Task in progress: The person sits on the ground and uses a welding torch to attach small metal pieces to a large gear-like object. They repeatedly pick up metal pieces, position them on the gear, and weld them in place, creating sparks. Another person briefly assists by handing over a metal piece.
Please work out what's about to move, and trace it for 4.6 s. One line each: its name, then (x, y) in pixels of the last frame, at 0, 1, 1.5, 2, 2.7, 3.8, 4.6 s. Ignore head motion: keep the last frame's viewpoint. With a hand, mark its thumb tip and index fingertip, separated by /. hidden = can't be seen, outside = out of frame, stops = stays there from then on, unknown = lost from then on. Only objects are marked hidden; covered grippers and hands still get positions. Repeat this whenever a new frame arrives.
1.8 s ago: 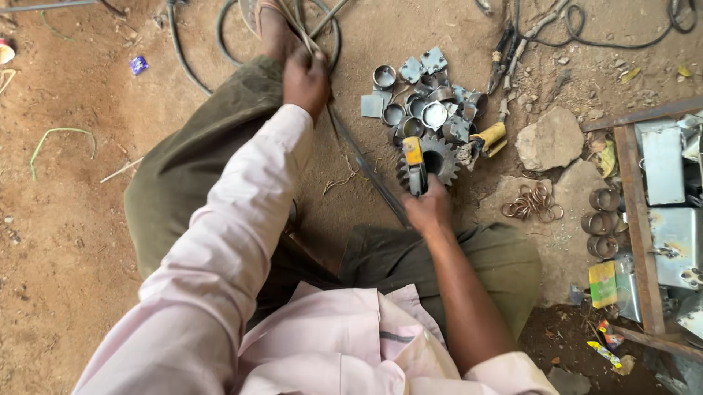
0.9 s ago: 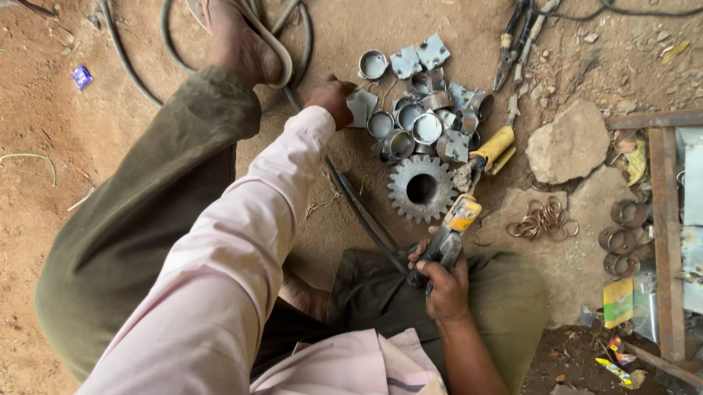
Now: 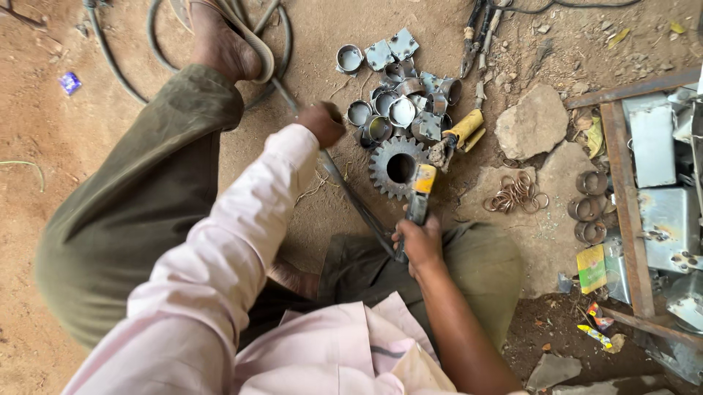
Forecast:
yellow and black electrode holder: (418, 202) (415, 196) (390, 236) (446, 272) (372, 282) (597, 382) outside
long welding rod: (73, 207) (73, 207) (73, 207) (92, 220) outside outside (481, 356)
short welding rod: hidden hidden (122, 195) (156, 181) outside (510, 366) (413, 300)
left hand: (335, 129)/(336, 128) outside (121, 208)/(122, 199) (152, 201)/(154, 194) outside outside/(598, 383) (467, 330)/(466, 307)
right hand: (401, 223)/(404, 209) (400, 208)/(404, 200) (391, 242)/(384, 213) (462, 274)/(434, 254) (383, 271)/(361, 259) outside/(558, 354) outside/(565, 375)

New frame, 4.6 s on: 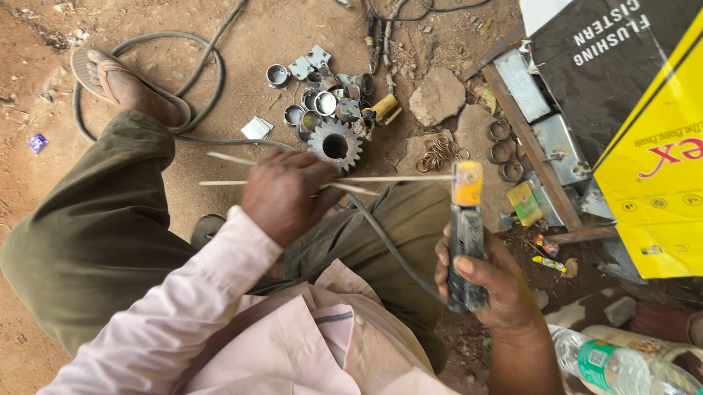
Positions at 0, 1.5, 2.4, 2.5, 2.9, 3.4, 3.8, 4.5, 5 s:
yellow and black electrode holder: (467, 230) (492, 273) (473, 283) (473, 283) (473, 283) hidden hidden hidden hidden
long welding rod: (327, 181) (523, 184) (499, 216) stops
short welding rod: (291, 173) hidden (292, 153) (295, 156) (295, 157) (338, 172) (327, 180) (316, 162) (312, 149)
steel pipe ring: (511, 171) (511, 171) (511, 171) (511, 171) (504, 167) (385, 186) (376, 182) (363, 160) (325, 141)
left hand: (342, 194)/(337, 175) (280, 188)/(292, 186) (295, 161)/(297, 155) (300, 164)/(301, 157) (311, 176)/(315, 163) (371, 214)/(364, 157) (362, 226)/(360, 170) (335, 180)/(333, 164) (260, 144)/(239, 127)
right hand: (465, 262)/(447, 233) (523, 277)/(486, 259) (521, 212)/(532, 231) (512, 187)/(524, 183) (493, 168)/(503, 167) (389, 210)/(385, 200) (396, 193)/(387, 156) (357, 172)/(363, 149) (319, 154)/(332, 126)

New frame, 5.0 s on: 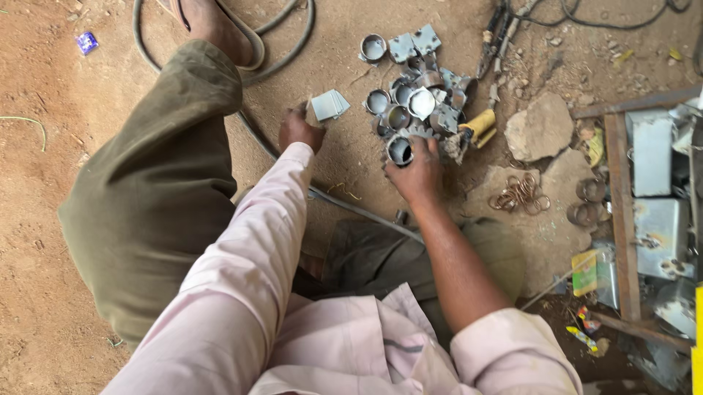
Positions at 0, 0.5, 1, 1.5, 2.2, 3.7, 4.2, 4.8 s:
short welding rod: (394, 165) (389, 146) (384, 129) (371, 124) (381, 130) hidden (419, 113) (415, 133)
small square metal plate: (327, 105) (321, 108) (396, 149) (414, 152) (407, 149) (414, 147) (438, 164) (438, 164)
left hand: (324, 130)/(305, 104) (323, 127)/(308, 101) (380, 168)/(389, 135) (377, 149)/(383, 133) (391, 148)/(393, 143) (348, 106)/(363, 118) (424, 101)/(418, 100) (421, 131)/(419, 131)
right hand: (389, 163)/(412, 136) (400, 170)/(434, 138) (420, 155)/(429, 146) (424, 158)/(428, 154) (417, 157)/(419, 154) (424, 158)/(427, 153) (571, 293)/(589, 292) (533, 339)/(475, 324)

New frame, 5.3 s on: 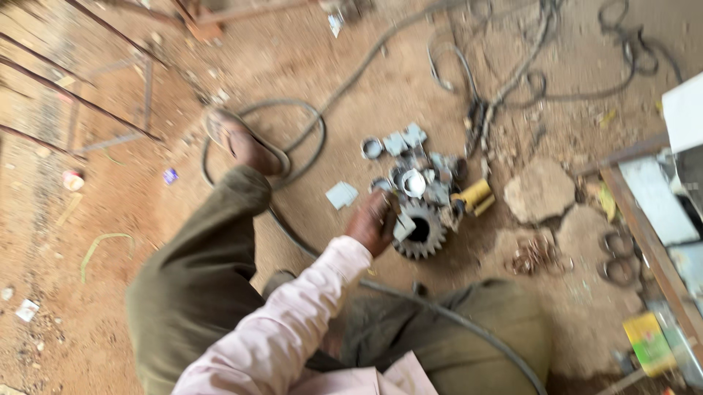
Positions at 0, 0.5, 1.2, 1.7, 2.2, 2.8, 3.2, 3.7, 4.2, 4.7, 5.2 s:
yellow and black electrode holder: outside outside (503, 320) (487, 319) (478, 319) (487, 317) (535, 323) (487, 319) (503, 334) (480, 347) (475, 343)
long welding rod: (566, 305) (532, 274) (476, 234) (468, 232) (463, 240) (469, 231) (511, 232) (472, 237) (487, 245) (448, 254) (446, 252)
left hand: (393, 208)/(396, 207) (387, 186)/(390, 181) (390, 187)/(392, 184) (390, 185)/(395, 182) (392, 185)/(397, 178) (394, 181)/(398, 180) (394, 183)/(398, 177) (392, 182)/(399, 176) (393, 184)/(398, 176) (396, 178)/(403, 173) (398, 180)/(402, 174)
right hand: (561, 340)/(523, 328) outside/(570, 381) (463, 333)/(500, 322) (455, 333)/(493, 321) (452, 335)/(490, 321) (454, 332)/(493, 319) (502, 326)/(535, 316) (453, 332)/(488, 322) (466, 346)/(506, 326) (445, 369)/(480, 346) (442, 365)/(477, 345)

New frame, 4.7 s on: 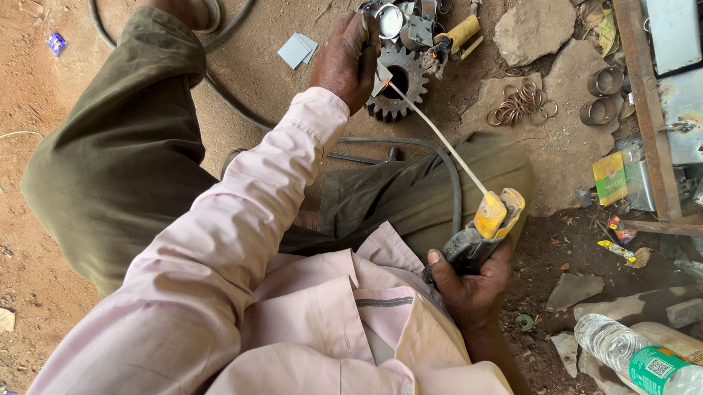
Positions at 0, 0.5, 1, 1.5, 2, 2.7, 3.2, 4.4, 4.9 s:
yellow and black electrode holder: (481, 234) (478, 230) (476, 229) (515, 225) (508, 239) (528, 244) (537, 243) (551, 254) (556, 257)
long welding rod: (438, 136) (436, 134) (434, 134) (466, 132) (462, 138) (473, 142) (467, 141) (505, 134) (518, 129)
short welding rod: (367, 27) (367, 26) (366, 26) (367, 28) hidden hidden (321, 114) hidden hidden
steel pipe ring: hidden hidden hidden hidden (373, 87) (373, 87) (352, 96) (375, 85) (375, 85)
small square metal plate: (381, 78) (381, 78) (381, 78) (381, 78) (381, 78) (381, 78) (381, 78) (381, 78) (353, 118)
left hand: (370, 43)/(379, 33) (373, 45)/(378, 34) (372, 45)/(378, 35) (374, 43)/(377, 41) (360, 55)/(369, 53) (345, 64)/(339, 70) (352, 87)/(349, 100) (357, 60)/(331, 67) (362, 139)/(345, 120)
right hand: (435, 258)/(472, 231) (433, 254)/(468, 231) (432, 252)/(467, 227) (485, 237)/(495, 223) (475, 250)/(489, 226) (509, 260)/(511, 233) (515, 262)/(515, 231) (545, 270)/(532, 246) (559, 274)/(537, 250)

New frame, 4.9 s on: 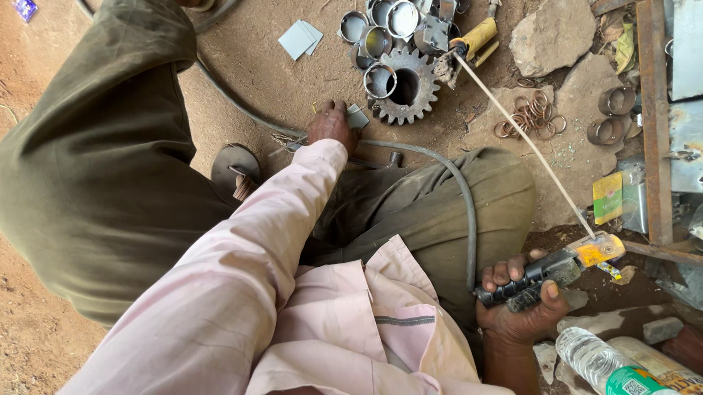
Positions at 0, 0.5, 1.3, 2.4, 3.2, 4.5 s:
short welding rod: hidden (317, 105) (342, 62) (366, 67) (365, 68) hidden
small square metal plate: (356, 116) (342, 41) (382, 76) stops
left hand: (359, 134)/(342, 113) (326, 47)/(325, 50) (371, 71)/(365, 72) (392, 112)/(361, 43) (392, 108)/(363, 39) unknown

